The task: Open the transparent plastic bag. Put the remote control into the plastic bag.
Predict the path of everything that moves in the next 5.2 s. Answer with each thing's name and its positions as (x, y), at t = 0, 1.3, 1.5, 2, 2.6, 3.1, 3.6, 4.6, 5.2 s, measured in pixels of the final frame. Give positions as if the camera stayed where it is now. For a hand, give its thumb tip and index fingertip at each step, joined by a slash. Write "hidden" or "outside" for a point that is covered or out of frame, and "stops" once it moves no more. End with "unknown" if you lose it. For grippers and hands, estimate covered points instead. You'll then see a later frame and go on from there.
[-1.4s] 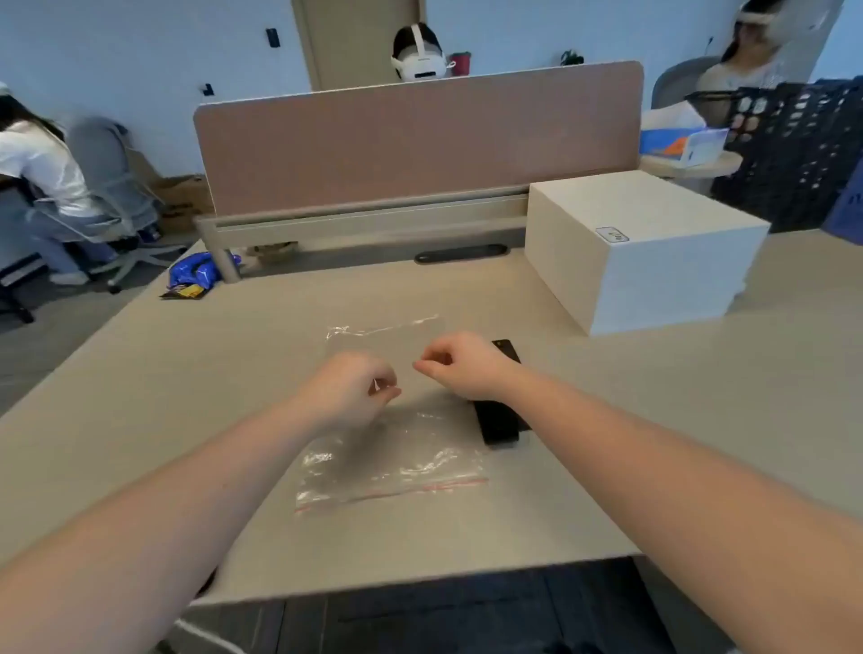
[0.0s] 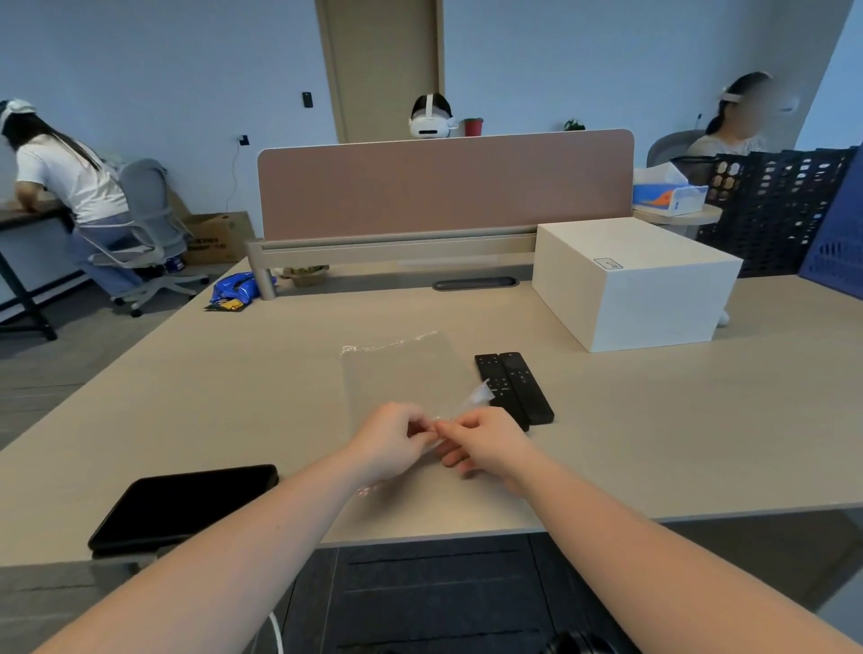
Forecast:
transparent plastic zip bag: (409, 394) (405, 380) (397, 383) (402, 391) (400, 378) (370, 370) (407, 373) (414, 379) (417, 382)
black remote control: (499, 388) (499, 388) (499, 388) (500, 392) (460, 338) (449, 366) (435, 381) (399, 365) (403, 364)
left hand: (436, 433)/(435, 440) (340, 379)/(362, 362) (356, 389)/(373, 380) (396, 415)/(409, 379) (387, 391)/(398, 377) (352, 364)/(357, 337) (405, 375)/(420, 356) (398, 404)/(413, 398) (409, 405)/(426, 373)
right hand: (436, 420)/(435, 442) (459, 423)/(455, 443) (474, 402)/(481, 437) (503, 417)/(517, 408) (489, 355)/(489, 340) (480, 380)/(481, 360) (448, 392)/(449, 377) (436, 422)/(419, 399) (515, 409)/(541, 383)

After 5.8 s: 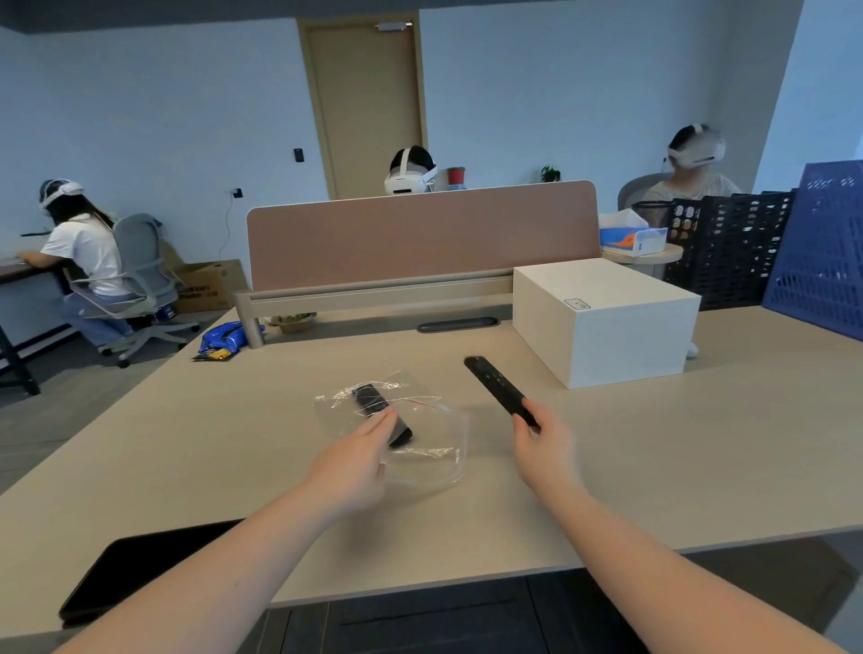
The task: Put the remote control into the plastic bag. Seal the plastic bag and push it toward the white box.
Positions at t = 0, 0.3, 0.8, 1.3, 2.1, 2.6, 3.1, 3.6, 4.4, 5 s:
black remote control: (502, 391) (439, 372) (454, 435) (425, 420) (401, 403) stops
left hand: (378, 458)/(395, 401) (386, 457)/(392, 396) (379, 448)/(397, 388) (374, 455)/(397, 393) (397, 515)/(390, 487) (373, 460)/(369, 457) (367, 459)/(361, 470) (364, 464)/(366, 472) (354, 470)/(361, 479) (353, 468)/(352, 480)
right hand: (521, 416)/(521, 398) (481, 397)/(468, 373) (470, 444)/(463, 435) (428, 438)/(434, 437) (460, 442)/(441, 436) (454, 420)/(442, 412) (401, 479)/(404, 475) (389, 481)/(391, 479) (379, 462)/(383, 479) (449, 445)/(460, 461)

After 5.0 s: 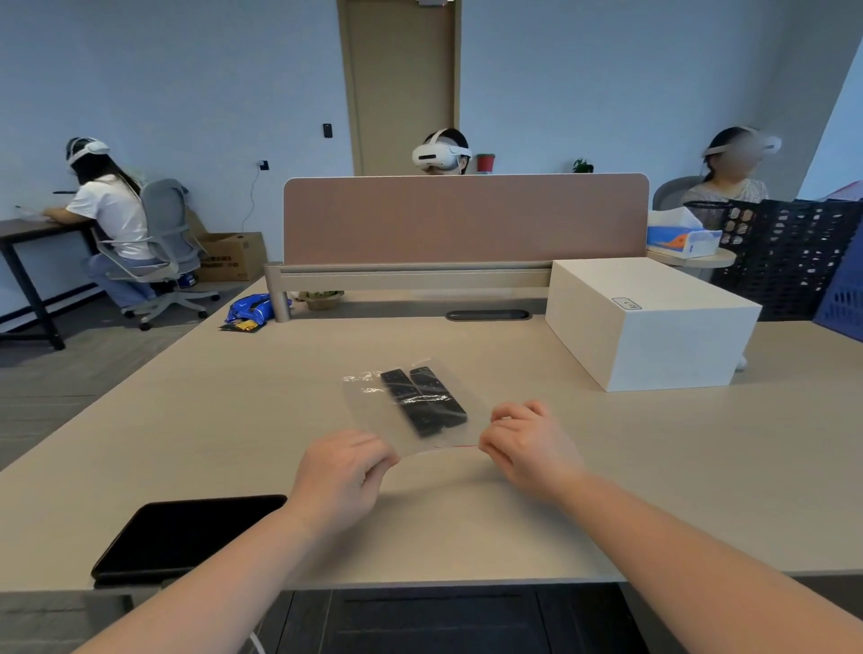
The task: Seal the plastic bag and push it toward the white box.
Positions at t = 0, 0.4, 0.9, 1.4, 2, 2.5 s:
transparent plastic zip bag: (425, 411) (429, 417) (438, 436) (437, 442) (476, 397) (525, 364)
black remote control: (411, 402) (414, 403) (416, 404) (415, 402) (461, 369) (518, 342)
black remote control: (438, 396) (441, 398) (443, 398) (443, 397) (487, 367) (540, 344)
left hand: (391, 454)/(388, 466) (394, 463)/(387, 477) (408, 474)/(388, 483) (410, 427)/(392, 402) (470, 394)/(452, 378) (518, 364)/(507, 344)
right hand: (488, 439)/(498, 457) (545, 466)/(537, 460) (563, 445)/(534, 419) (469, 406)/(484, 389) (519, 382)/(506, 360) (570, 352)/(564, 344)

